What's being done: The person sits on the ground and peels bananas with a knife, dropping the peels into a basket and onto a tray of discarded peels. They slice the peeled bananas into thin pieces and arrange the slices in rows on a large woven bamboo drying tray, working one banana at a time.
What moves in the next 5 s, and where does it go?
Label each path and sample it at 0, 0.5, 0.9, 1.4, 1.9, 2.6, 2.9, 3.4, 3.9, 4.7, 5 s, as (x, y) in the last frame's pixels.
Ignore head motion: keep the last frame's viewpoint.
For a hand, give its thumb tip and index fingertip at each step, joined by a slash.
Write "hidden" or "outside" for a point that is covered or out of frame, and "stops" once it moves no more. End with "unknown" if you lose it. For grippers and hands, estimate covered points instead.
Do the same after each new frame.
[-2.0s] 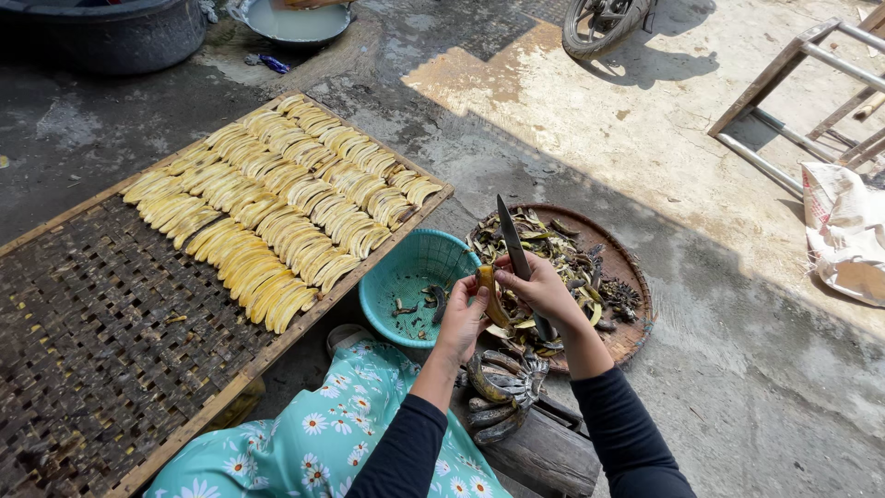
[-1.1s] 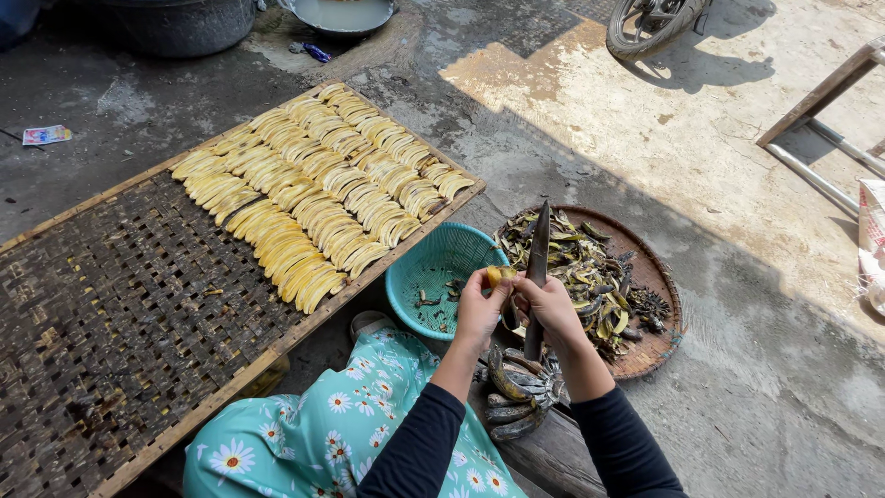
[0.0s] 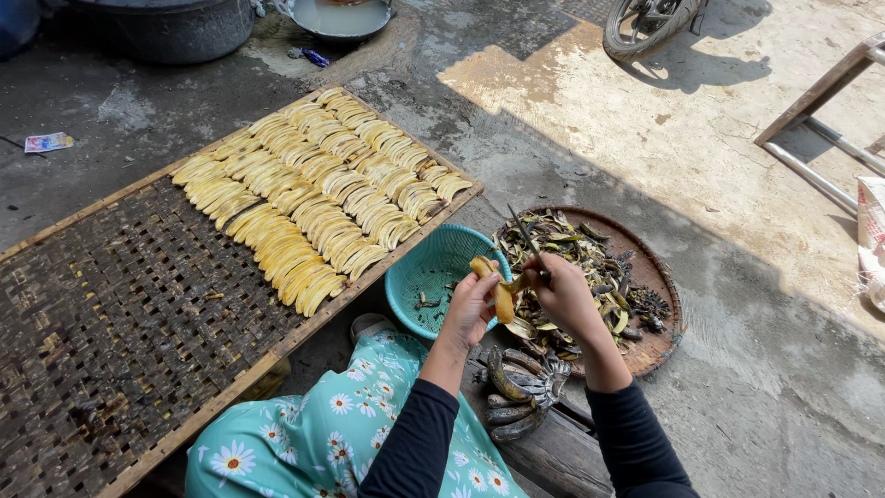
kitchen knife with dark handle: (532, 252) (589, 258) (476, 326) (473, 323) (479, 308) (423, 227) (362, 202) (264, 187) (261, 184) (265, 199) (250, 211)
small banana: (494, 288) (477, 289) (458, 294) (460, 296) (467, 302) (403, 251) (321, 225) (221, 217) (220, 219) (240, 225) (159, 232)
left hand: (493, 276)/(496, 262) (454, 262)/(477, 262) (431, 265)/(444, 264) (432, 265)/(449, 266) (445, 268)/(459, 270) (408, 242)/(414, 244) (326, 232)/(317, 222) (224, 209)/(219, 212) (247, 217)/(204, 208) (258, 225)/(228, 218) (154, 224)/(168, 225)
right hand: (530, 272)/(528, 268) (594, 253)/(595, 227) (490, 343)/(477, 308) (482, 342)/(477, 306) (479, 319)/(472, 284) (430, 242)/(427, 206) (346, 194)/(344, 203) (238, 194)/(242, 201) (243, 196)/(248, 198) (260, 206)/(262, 200) (247, 219)/(245, 214)

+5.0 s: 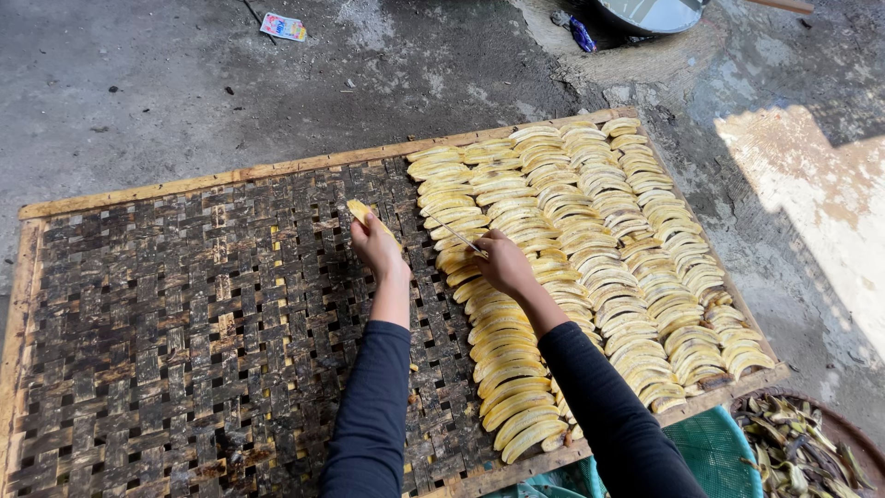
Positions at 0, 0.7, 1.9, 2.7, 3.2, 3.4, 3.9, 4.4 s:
kitchen knife with dark handle: (474, 248) (562, 231) outside outside outside outside outside outside
small banana: (365, 216) (381, 164) stops
left hand: (368, 212)/(379, 216) (370, 156)/(365, 165) (754, 471)/(782, 442) outside outside outside outside outside
right hand: (468, 257)/(466, 246) (547, 254)/(548, 238) outside outside outside outside outside outside

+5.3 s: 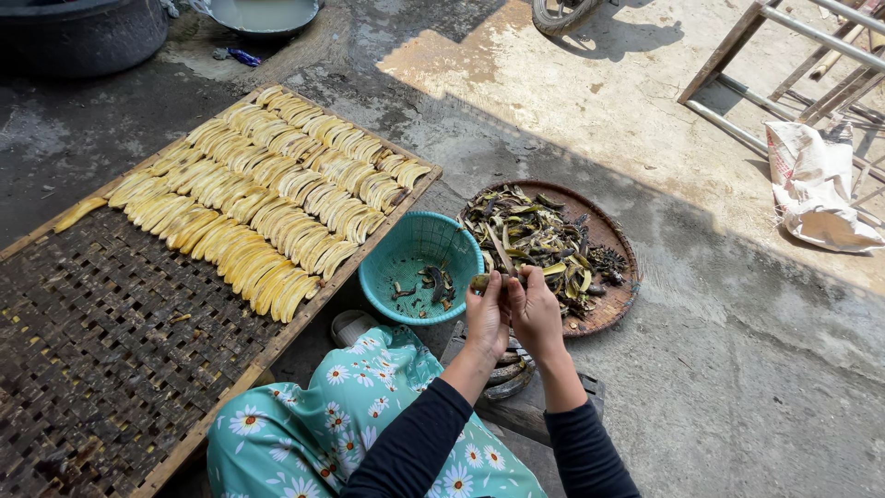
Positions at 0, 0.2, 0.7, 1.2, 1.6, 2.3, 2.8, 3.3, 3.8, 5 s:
kitchen knife with dark handle: (503, 259) (527, 270) (574, 209) (508, 227) (517, 226) (590, 232) (509, 253) (553, 239) (512, 296) (471, 304)
small banana: (491, 282) (510, 280) (498, 271) (479, 249) (480, 254) (431, 255) (480, 258) (454, 258) (457, 277) (458, 283)
left hand: (494, 271)/(487, 269) (504, 278)/(513, 272) (498, 277)/(498, 249) (487, 253)/(484, 243) (484, 253)/(487, 240) (424, 243)/(422, 238) (495, 258)/(485, 244) (438, 247)/(439, 240) (431, 243)/(439, 235) (427, 249)/(444, 251)
right hand: (512, 279)/(521, 274) (535, 273)/(528, 278) (575, 192)/(580, 199) (489, 249)/(490, 245) (497, 245)/(497, 243) (561, 234)/(568, 226) (495, 252)/(492, 243) (536, 237)/(535, 243) (520, 296)/(508, 266) (470, 310)/(464, 279)

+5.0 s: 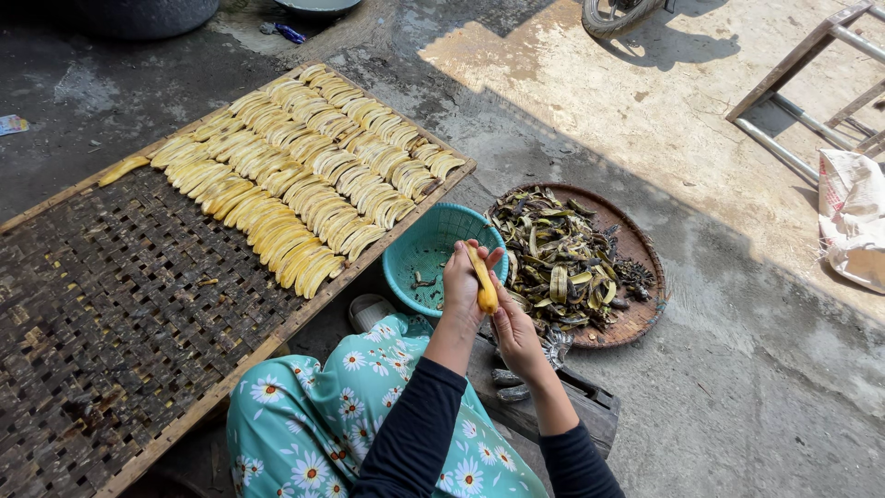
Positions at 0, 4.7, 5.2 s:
small banana: (483, 279) (144, 184) (138, 184)
left hand: (457, 241)/(473, 245) (151, 192)/(87, 181) (174, 176)/(148, 161)

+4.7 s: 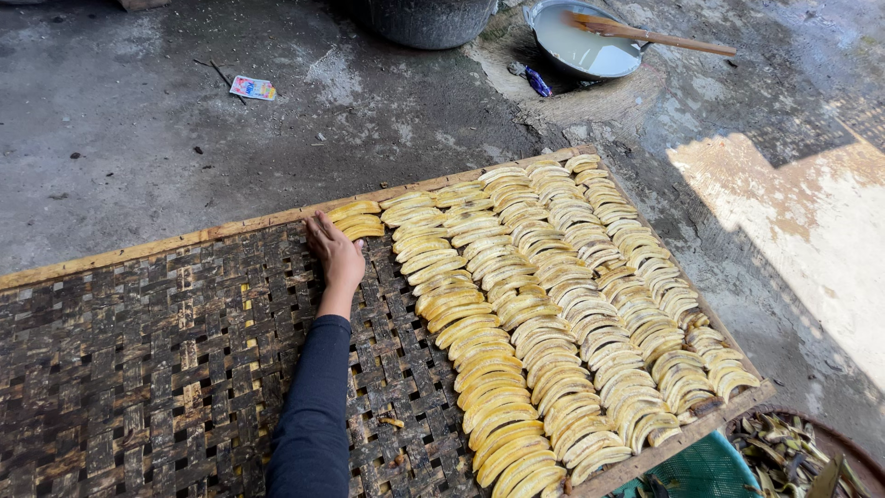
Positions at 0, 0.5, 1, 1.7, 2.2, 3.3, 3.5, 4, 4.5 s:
left hand: (360, 235)/(312, 205) (395, 234)/(375, 204) (403, 229)/(367, 203) outside outside outside outside outside outside

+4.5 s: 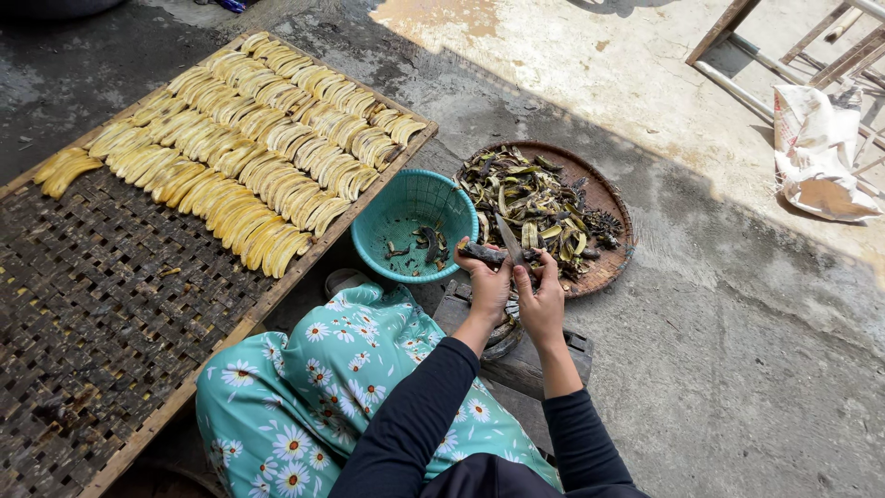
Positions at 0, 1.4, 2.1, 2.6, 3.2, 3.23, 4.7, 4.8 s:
kitchen knife with dark handle: (516, 252) (528, 212) (554, 219) (516, 246) (497, 241) (498, 242) (487, 265) (468, 261)
small banana: (489, 256) (489, 240) (455, 229) (480, 242) (492, 267) (495, 269) (453, 239) (440, 245)
left hand: (514, 257)/(471, 238) (506, 245)/(495, 240) (450, 230)/(448, 216) (467, 227)/(474, 217) (501, 250)/(500, 242) (504, 251)/(502, 243) (444, 219)/(436, 205) (421, 220)/(424, 211)
right hand: (519, 267)/(535, 251) (506, 220)/(510, 204) (535, 210)/(536, 213) (514, 250)/(503, 230) (507, 267)/(502, 262) (508, 267)/(501, 260) (474, 266)/(480, 248) (467, 275)/(474, 251)

